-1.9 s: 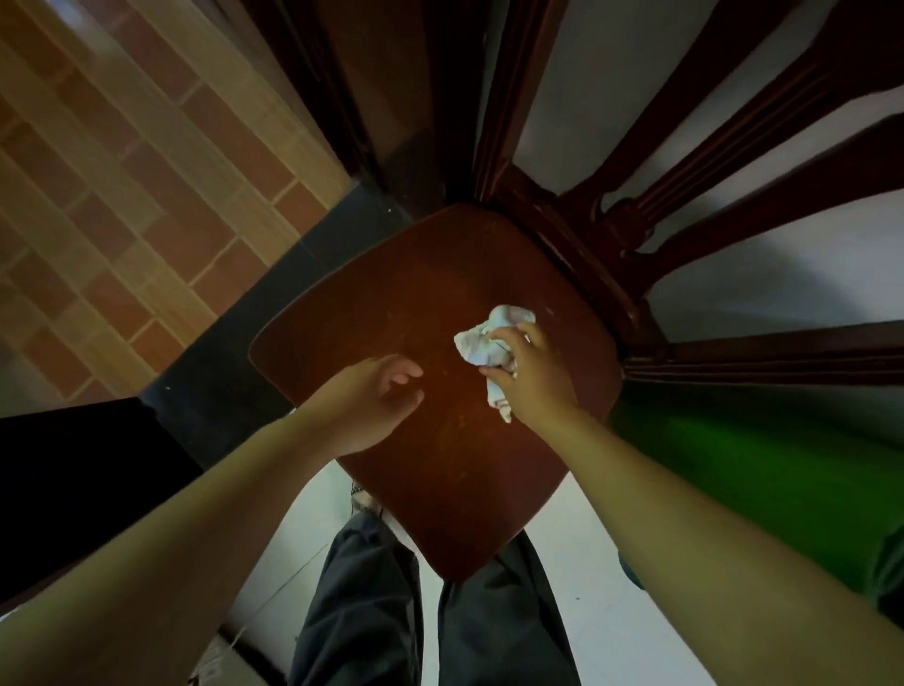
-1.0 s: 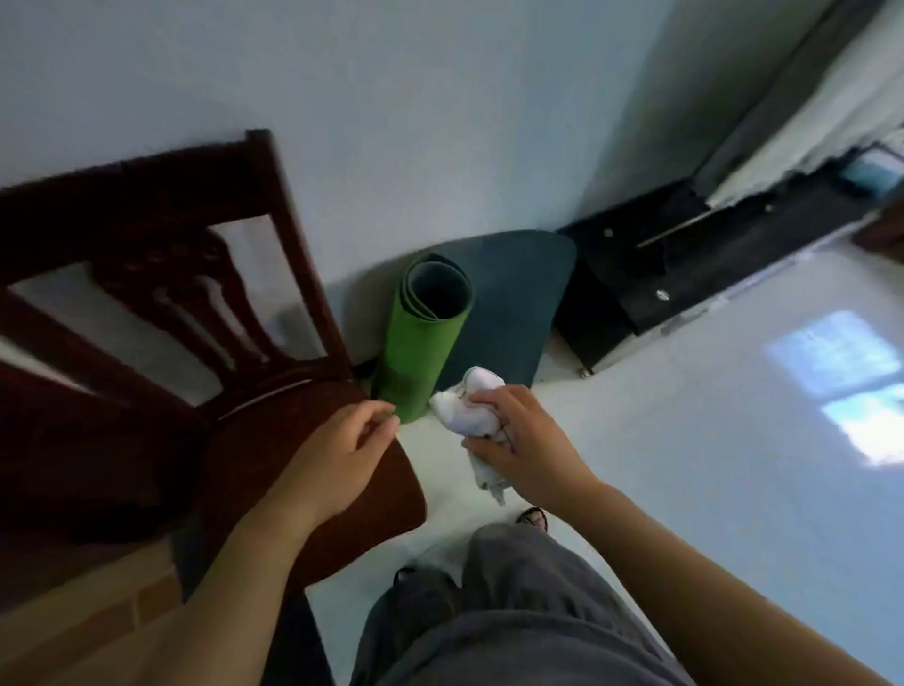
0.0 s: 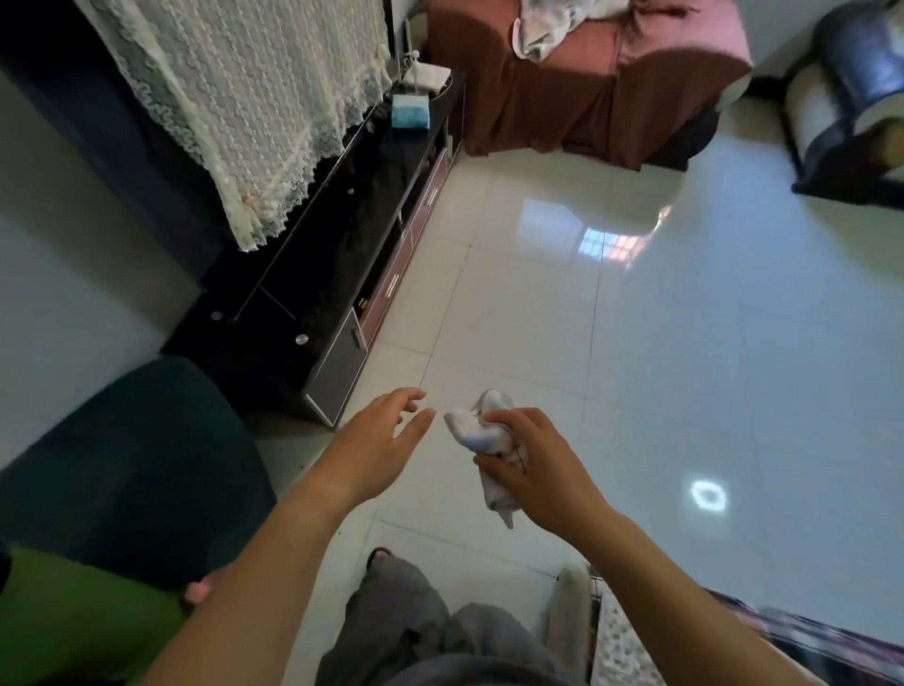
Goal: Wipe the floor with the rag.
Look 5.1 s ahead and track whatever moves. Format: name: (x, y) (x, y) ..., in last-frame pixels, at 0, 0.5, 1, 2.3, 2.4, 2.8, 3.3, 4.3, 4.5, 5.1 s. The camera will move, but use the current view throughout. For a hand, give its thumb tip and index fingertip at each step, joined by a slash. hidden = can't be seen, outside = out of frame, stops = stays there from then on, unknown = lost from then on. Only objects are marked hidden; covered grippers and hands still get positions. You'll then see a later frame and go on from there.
white and lavender rag: (489, 443) (490, 243) (535, 131) (565, 38) (560, 45) (530, 124) (496, 221) (478, 209) (470, 201) (481, 210)
left hand: (431, 406)/(427, 385) (451, 228)/(448, 230) (501, 123)/(495, 128) (528, 47)/(522, 60) (529, 58)/(522, 71) (512, 131)/(505, 136) (489, 234)/(480, 239) (474, 227)/(463, 224) stops
right hand: (491, 447)/(494, 438) (482, 238)/(483, 239) (531, 130)/(531, 130) (560, 40)/(565, 37) (556, 48)/(561, 43) (532, 123)/(529, 124) (499, 226)/(493, 223) (475, 214)/(473, 208) (466, 204)/(462, 198) (479, 215)/(475, 211)

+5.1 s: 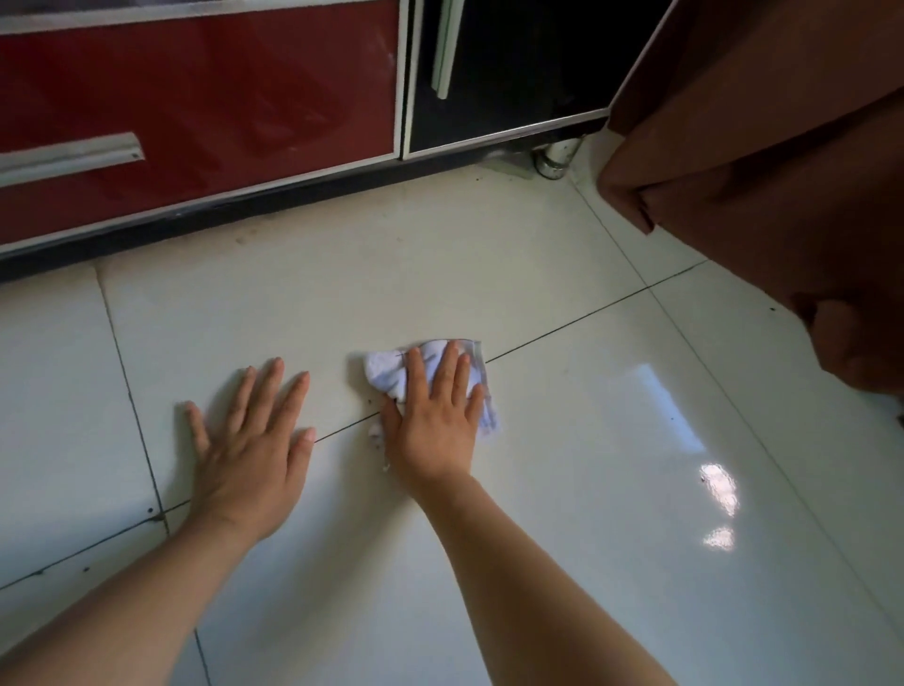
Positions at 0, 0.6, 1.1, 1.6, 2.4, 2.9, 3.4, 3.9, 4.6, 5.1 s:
white and lavender rag: (427, 385) (552, 358) (489, 440) (424, 440) (179, 500) outside outside outside outside outside
left hand: (306, 430)/(300, 380) (426, 419)/(430, 373) (382, 421)/(382, 368) (71, 615)/(45, 546) (72, 635)/(42, 558) outside outside outside outside outside
right hand: (387, 399)/(413, 366) (523, 341)/(554, 319) (453, 460)/(467, 418) (378, 451)/(411, 402) (116, 557)/(147, 482) outside outside outside outside outside

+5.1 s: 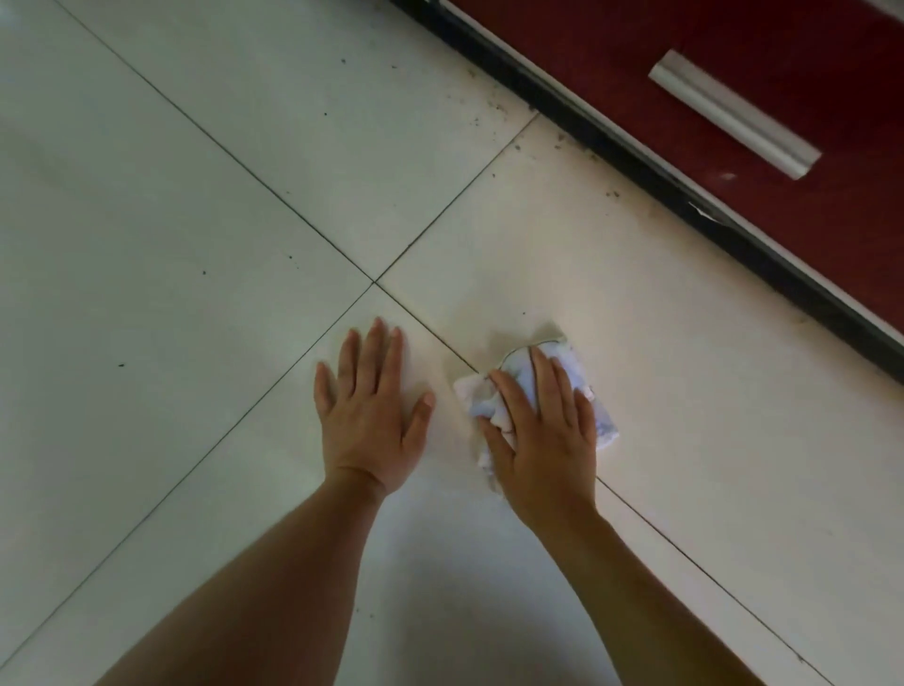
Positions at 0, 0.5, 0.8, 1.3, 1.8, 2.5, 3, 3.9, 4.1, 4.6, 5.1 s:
white and lavender rag: (534, 402) (503, 317) (549, 392) (572, 443) (694, 485) outside outside hidden hidden hidden hidden
left hand: (425, 393)/(392, 334) (423, 393)/(390, 333) (425, 392)/(390, 333) (424, 392)/(388, 332) (429, 394)/(422, 339) outside/(718, 598) outside/(704, 615) unknown
right hand: (489, 419)/(499, 378) (461, 333)/(471, 292) (498, 392)/(520, 352) (528, 454)/(536, 409) (645, 468)/(667, 432) outside outside unknown

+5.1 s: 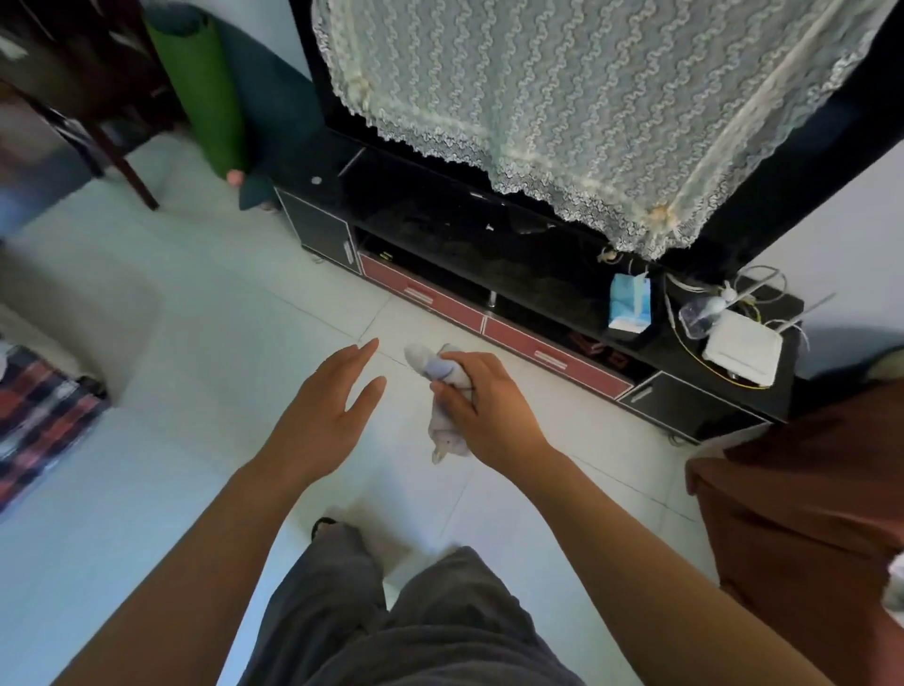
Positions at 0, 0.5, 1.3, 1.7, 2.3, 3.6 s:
white and lavender rag: (445, 392) (110, 371) outside outside outside outside
left hand: (384, 379)/(378, 336) (48, 385)/(69, 342) outside outside outside outside
right hand: (431, 364)/(452, 401) (95, 353)/(96, 388) outside outside outside outside

